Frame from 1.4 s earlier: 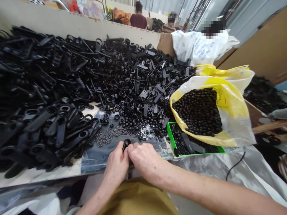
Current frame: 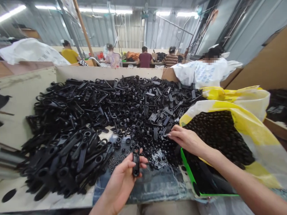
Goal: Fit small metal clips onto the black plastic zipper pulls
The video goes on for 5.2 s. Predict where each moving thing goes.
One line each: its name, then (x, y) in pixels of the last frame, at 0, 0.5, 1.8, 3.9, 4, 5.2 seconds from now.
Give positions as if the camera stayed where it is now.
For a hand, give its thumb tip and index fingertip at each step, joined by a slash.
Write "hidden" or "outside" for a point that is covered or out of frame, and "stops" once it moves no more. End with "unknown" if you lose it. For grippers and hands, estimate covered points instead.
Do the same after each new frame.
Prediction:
black plastic zipper pull with ring end: (136, 163) (140, 159) (149, 164) hidden hidden hidden
thin metal pick with dark handle: (170, 135) hidden hidden hidden hidden (149, 177)
flat black plastic cover plate: hidden (149, 158) (150, 166) hidden hidden hidden
left hand: (137, 162)/(142, 151) (145, 156)/(139, 148) (142, 156)/(149, 152) unknown
right hand: (172, 135)/(171, 139) (146, 158)/(144, 152) (158, 176)/(152, 165) (153, 139)/(151, 141) (151, 139)/(149, 140) (151, 178)/(146, 173)

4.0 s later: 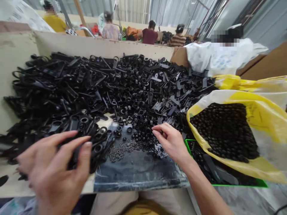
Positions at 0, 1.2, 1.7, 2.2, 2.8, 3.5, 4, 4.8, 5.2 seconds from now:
black plastic zipper pull with ring end: hidden hidden hidden hidden (138, 183) (135, 187) (141, 185) (146, 194) (149, 206)
thin metal pick with dark handle: hidden (152, 169) (155, 169) (159, 171) (165, 174) (158, 184) hidden hidden hidden
small black plastic ring insert: hidden hidden hidden hidden (149, 171) (142, 178) hidden hidden hidden
right hand: (155, 131)/(153, 131) (154, 171)/(148, 165) (156, 171)/(151, 164) unknown

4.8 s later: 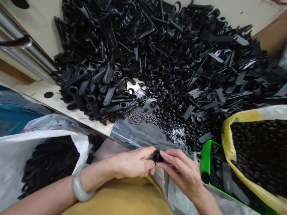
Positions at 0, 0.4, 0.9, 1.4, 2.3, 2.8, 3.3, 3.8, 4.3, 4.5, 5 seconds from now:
black plastic zipper pull with ring end: (155, 157) (154, 166) (154, 151) (151, 145) (151, 145) (147, 146) (137, 127) (146, 129) (149, 129) (150, 130) (147, 128)
thin metal pick with dark handle: hidden hidden hidden (166, 141) (169, 143) (169, 156) (152, 129) (170, 130) (162, 129) (163, 127) (178, 139)
small black plastic ring insert: hidden hidden (158, 150) (155, 143) (156, 142) (150, 143) hidden hidden hidden hidden (151, 124)
left hand: (156, 167)/(158, 165) (154, 178)/(152, 174) (157, 151)/(160, 147) unknown
right hand: (163, 162)/(160, 154) (160, 172)/(157, 164) (169, 154)/(164, 144) (161, 140)/(154, 134) (159, 145)/(155, 136) (155, 149)/(153, 138) (154, 130)/(148, 132) (174, 133)/(168, 134) (165, 131)/(163, 133) (167, 129)/(162, 133) (168, 132)/(160, 134)

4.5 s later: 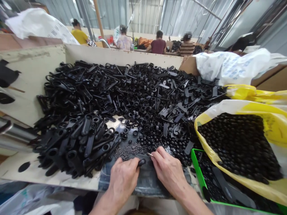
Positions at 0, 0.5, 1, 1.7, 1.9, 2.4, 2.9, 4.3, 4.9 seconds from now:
black plastic zipper pull with ring end: (141, 163) (132, 166) (134, 166) (144, 166) (146, 165) (149, 172) (145, 175) (136, 173) (135, 173)
thin metal pick with dark handle: (151, 155) (160, 166) (160, 169) (173, 178) (175, 179) (172, 181) (163, 179) (141, 176) (140, 176)
small black plastic ring insert: hidden (134, 160) (136, 160) (145, 161) (147, 160) (150, 165) hidden (139, 167) (137, 168)
left hand: (133, 164)/(138, 166) (144, 164)/(141, 170) (146, 165)/(142, 171) (157, 167)/(149, 171) (159, 168)/(151, 172) (156, 186)/(155, 173) (150, 186)/(152, 174) (139, 174)/(140, 179) (139, 173)/(139, 179)
right hand: (154, 156)/(152, 161) (149, 162)/(145, 167) (149, 165)/(145, 170) (160, 171)/(154, 169) (160, 172)/(156, 170) (160, 175)/(157, 173) (153, 175)/(150, 173) (148, 178)/(141, 178) (148, 179)/(141, 183)

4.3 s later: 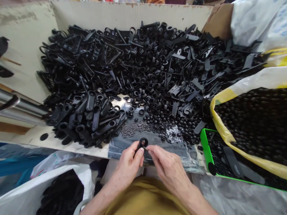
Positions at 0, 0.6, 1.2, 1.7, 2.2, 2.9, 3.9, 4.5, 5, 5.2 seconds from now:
black plastic zipper pull with ring end: (141, 147) (140, 147) (143, 147) (133, 118) (138, 127) (149, 134) (147, 135) (154, 142) (154, 152) (147, 144)
thin metal pick with dark handle: (146, 149) (145, 149) hidden hidden hidden hidden (151, 139) (168, 142) hidden hidden
flat black plastic cover plate: hidden hidden hidden hidden (175, 100) (152, 138) hidden hidden hidden hidden
small black plastic ring insert: (143, 142) (142, 142) hidden hidden hidden (146, 126) (147, 129) (156, 137) (157, 147) (149, 141)
left hand: (144, 147)/(145, 152) (144, 147)/(144, 152) (144, 150)/(145, 147) (139, 122)/(138, 126) (142, 120)/(143, 120) (149, 133)/(147, 125) (150, 136)/(145, 129) (158, 145)/(158, 145) (155, 157)/(158, 150) (143, 148)/(151, 142)
right hand: (153, 151)/(145, 151) (153, 152)/(145, 155) (153, 156)/(148, 154) (171, 142)/(170, 144) (176, 104)/(178, 106) (154, 137)/(151, 137) (156, 142)/(149, 139) (157, 142)/(154, 140) (153, 155)/(149, 152) (145, 147)/(141, 143)

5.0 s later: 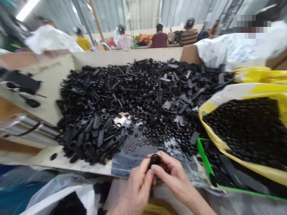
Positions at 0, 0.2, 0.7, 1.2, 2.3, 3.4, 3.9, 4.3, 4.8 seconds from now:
black plastic zipper pull with ring end: (153, 163) (147, 157) hidden hidden hidden hidden hidden hidden hidden
thin metal pick with dark handle: hidden hidden hidden hidden hidden hidden (129, 138) (129, 145) (145, 136)
small black plastic ring insert: (156, 159) (149, 153) hidden hidden hidden hidden hidden hidden hidden
heap of small metal springs: (135, 144) (135, 144) (135, 144) (135, 144) (135, 144) hidden hidden hidden (140, 138)
left hand: (155, 168)/(158, 162) (144, 160)/(151, 154) (97, 125)/(97, 119) (98, 130)/(96, 120) (122, 141)/(126, 139) (118, 139)/(122, 136) (120, 139)/(123, 138) (122, 139)/(124, 136) (122, 146)/(127, 143)
right hand: (152, 165)/(149, 164) (145, 159)/(142, 155) (143, 126)/(140, 128) (131, 131)/(126, 129) (138, 123)/(137, 124) (120, 148)/(124, 145) (130, 138)/(133, 138) (130, 148)/(135, 145) (145, 134)/(145, 136)

